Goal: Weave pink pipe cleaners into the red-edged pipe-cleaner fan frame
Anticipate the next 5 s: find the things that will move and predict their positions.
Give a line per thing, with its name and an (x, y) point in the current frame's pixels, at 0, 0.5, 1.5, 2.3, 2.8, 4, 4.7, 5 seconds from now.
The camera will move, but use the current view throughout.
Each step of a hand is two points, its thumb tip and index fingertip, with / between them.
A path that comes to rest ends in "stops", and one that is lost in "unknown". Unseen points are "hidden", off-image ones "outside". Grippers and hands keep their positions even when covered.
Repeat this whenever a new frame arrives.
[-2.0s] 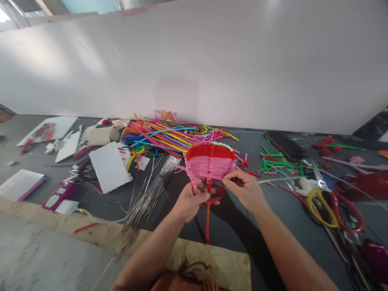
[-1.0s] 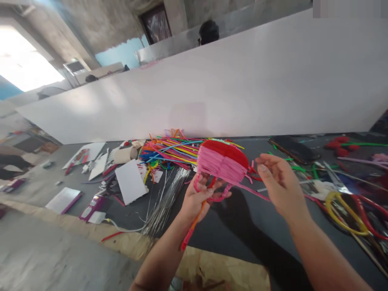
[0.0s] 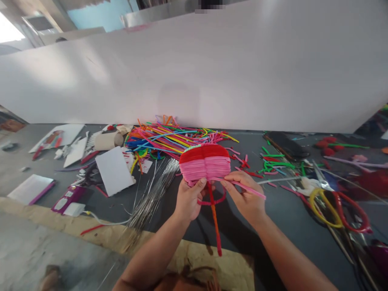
pink and red woven pipe-cleaner fan: (206, 167) (202, 169) (201, 170) (196, 167) (201, 170) (203, 170) (214, 167) (224, 168)
left hand: (207, 179)/(205, 174) (206, 180)/(203, 176) (205, 180)/(202, 177) (199, 176)/(196, 175) (206, 180)/(203, 176) (205, 179)/(202, 177) (200, 174)/(193, 167) (222, 201)/(217, 175)
right hand: (224, 182)/(224, 182) (224, 180)/(224, 180) (222, 179)/(221, 175) (222, 180)/(217, 175) (218, 181)/(216, 183) (221, 178)/(221, 184) (230, 173)/(231, 176) (224, 184)/(222, 179)

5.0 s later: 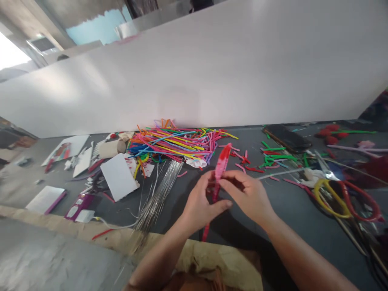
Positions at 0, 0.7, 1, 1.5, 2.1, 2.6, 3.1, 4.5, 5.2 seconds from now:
pink and red woven pipe-cleaner fan: (221, 167) (216, 172) (218, 173) (215, 172) (213, 171) (216, 170) (213, 171) (210, 176) (206, 167)
left hand: (221, 200)/(215, 174) (205, 185)/(203, 179) (204, 182)/(205, 187) (202, 180)/(202, 187) (199, 182)/(202, 190) (205, 186)/(205, 184) (205, 183)/(205, 184) (202, 178)/(199, 181) (197, 180)/(194, 182)
right hand: (221, 183)/(219, 178) (230, 176)/(227, 174) (231, 175)/(227, 172) (237, 172)/(240, 156) (212, 189)/(211, 189) (214, 184)/(216, 184) (215, 174)/(215, 176) (222, 173)/(220, 174) (214, 182)/(207, 173)

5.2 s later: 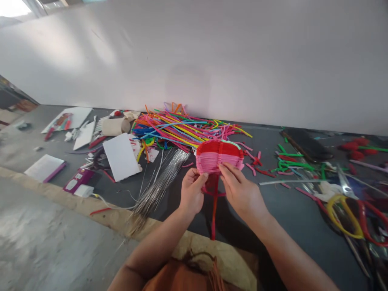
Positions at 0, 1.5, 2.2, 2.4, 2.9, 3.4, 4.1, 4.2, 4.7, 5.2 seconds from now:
pink and red woven pipe-cleaner fan: (219, 161) (224, 164) (223, 173) (221, 174) (221, 172) (218, 165) stops
left hand: (207, 173)/(203, 175) (209, 174)/(205, 176) (210, 166)/(212, 163) (209, 167)/(210, 163) (212, 169)/(210, 162) (212, 176)/(212, 174) (207, 173)/(210, 177) (208, 174)/(211, 176) (214, 180)/(215, 177) (213, 179)/(212, 175)
right hand: (225, 178)/(219, 167) (252, 162)/(258, 150) (235, 169)/(230, 164) (231, 172)/(229, 167) (231, 171)/(229, 165) (259, 164)/(259, 156) (226, 185)/(224, 183) (227, 184)/(225, 183) (228, 182)/(226, 182) (222, 193)/(217, 191)

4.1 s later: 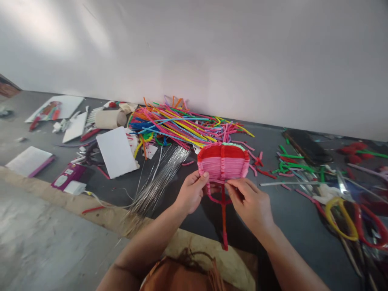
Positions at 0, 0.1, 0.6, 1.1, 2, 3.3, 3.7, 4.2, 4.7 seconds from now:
pink and red woven pipe-cleaner fan: (223, 166) (222, 165) (223, 166) (223, 165) (227, 166) (237, 187) (242, 194) stops
left hand: (210, 173)/(213, 178) (211, 174)/(214, 176) (217, 181)/(217, 178) (215, 180)/(214, 176) (212, 175)/(214, 176) (224, 183)/(216, 186) (224, 180)/(217, 184) (224, 181)/(219, 187) (223, 186)/(220, 187)
right hand: (229, 186)/(227, 184) (230, 185)/(227, 184) (231, 183)/(229, 183) (226, 195)/(221, 193) (232, 194)/(226, 195) (224, 165)/(218, 163) (227, 177)/(220, 171) (223, 174)/(222, 177) (221, 175)/(223, 175)

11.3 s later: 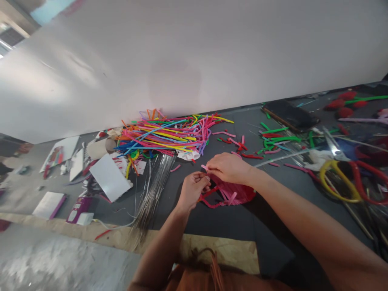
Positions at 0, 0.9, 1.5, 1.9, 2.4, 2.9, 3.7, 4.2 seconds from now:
pink and red woven pipe-cleaner fan: (231, 189) (211, 171) (207, 168) (201, 159) (213, 164) (212, 165) (200, 188) (200, 187)
left hand: (210, 176)/(208, 179) (200, 178)/(200, 179) (193, 172)/(194, 175) (185, 172)/(185, 176) (193, 179)/(196, 182) (193, 180)/(193, 182) (190, 208)/(193, 206) (189, 208)/(192, 205)
right hand: (208, 170)/(208, 172) (208, 173)/(202, 153) (212, 165)/(210, 143) (218, 198)/(217, 191) (212, 197)/(210, 200) (212, 196)/(210, 200) (203, 222)/(198, 209) (201, 221)/(197, 205)

